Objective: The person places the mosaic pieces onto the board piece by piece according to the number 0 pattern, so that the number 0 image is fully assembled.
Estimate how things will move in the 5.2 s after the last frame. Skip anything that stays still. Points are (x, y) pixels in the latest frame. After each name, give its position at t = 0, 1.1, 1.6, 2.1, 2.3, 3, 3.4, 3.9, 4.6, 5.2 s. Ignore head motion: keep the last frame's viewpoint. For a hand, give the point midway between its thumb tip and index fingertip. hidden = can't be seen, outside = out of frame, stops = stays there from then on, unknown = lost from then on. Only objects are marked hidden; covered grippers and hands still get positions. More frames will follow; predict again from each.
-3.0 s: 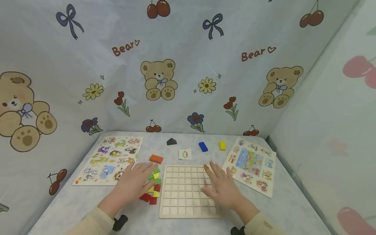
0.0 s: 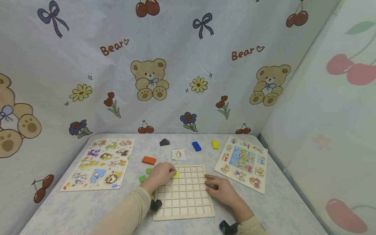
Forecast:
red square mosaic piece: (150, 190) (150, 190) (150, 190) (150, 190) (150, 190) (151, 190) (151, 189) (154, 185) (175, 173) (183, 175)
left hand: (178, 174) (176, 176) (164, 168) (144, 184) (143, 190) (152, 190) (153, 190) (157, 186) (177, 176) (185, 177)

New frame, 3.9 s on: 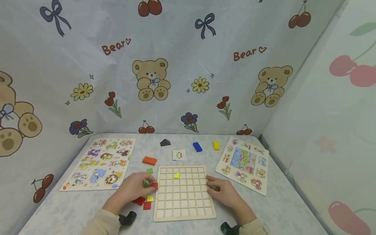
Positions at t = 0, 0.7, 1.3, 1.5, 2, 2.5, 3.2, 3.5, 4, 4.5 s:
red square mosaic piece: (154, 186) (176, 174) (184, 176) stops
yellow quarter-circle mosaic piece: (144, 192) (144, 192) (144, 192) (144, 192) (144, 192) (144, 192) (145, 190) (151, 186) (173, 173) (190, 176)
left hand: (157, 187) (178, 176) (186, 178) (186, 178) (175, 171) (146, 192) (148, 191) (153, 187) (176, 175) (191, 177)

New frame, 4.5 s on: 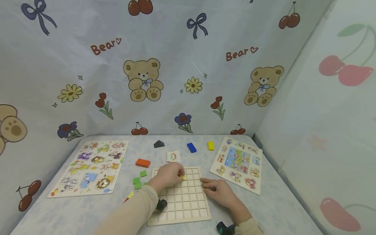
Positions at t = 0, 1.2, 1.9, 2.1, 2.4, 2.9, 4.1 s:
green square mosaic piece: (143, 174) (143, 174) (143, 173) (143, 173) (143, 173) (150, 171) (171, 183)
left hand: (185, 178) (151, 162) (144, 172) (144, 173) (145, 173) (151, 171) (171, 187)

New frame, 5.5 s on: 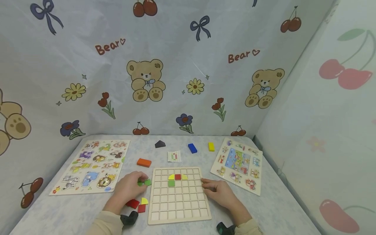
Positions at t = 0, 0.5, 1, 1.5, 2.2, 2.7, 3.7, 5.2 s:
green square mosaic piece: (148, 182) (150, 180) (172, 193) (172, 191) stops
green square mosaic piece: (137, 179) (137, 179) (137, 179) (137, 179) (137, 179) (137, 179) (139, 178) (171, 197)
left hand: (148, 184) (152, 181) (174, 195) (173, 194) (164, 183) (136, 182) (141, 180) (168, 195)

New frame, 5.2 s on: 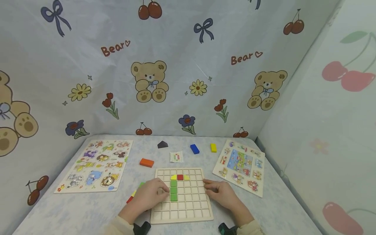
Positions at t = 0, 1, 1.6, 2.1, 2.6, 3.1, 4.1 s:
green square mosaic piece: (142, 185) (143, 185) (167, 197) (173, 207) (172, 205) (140, 183) hidden
left hand: (171, 195) (145, 187) (168, 200) (174, 210) (174, 206) (141, 186) (148, 202)

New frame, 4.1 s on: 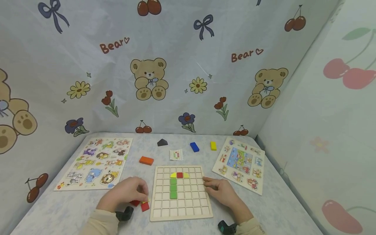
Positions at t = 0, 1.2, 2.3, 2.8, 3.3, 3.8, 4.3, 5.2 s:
green square mosaic piece: hidden (139, 181) (139, 181) (139, 181) (139, 181) (139, 180) (157, 185) (182, 203)
yellow quarter-circle mosaic piece: (146, 198) (173, 201) (174, 208) (175, 203) stops
left hand: (148, 200) (173, 202) (176, 210) (176, 207) (161, 185) (140, 182) (159, 186) (184, 207)

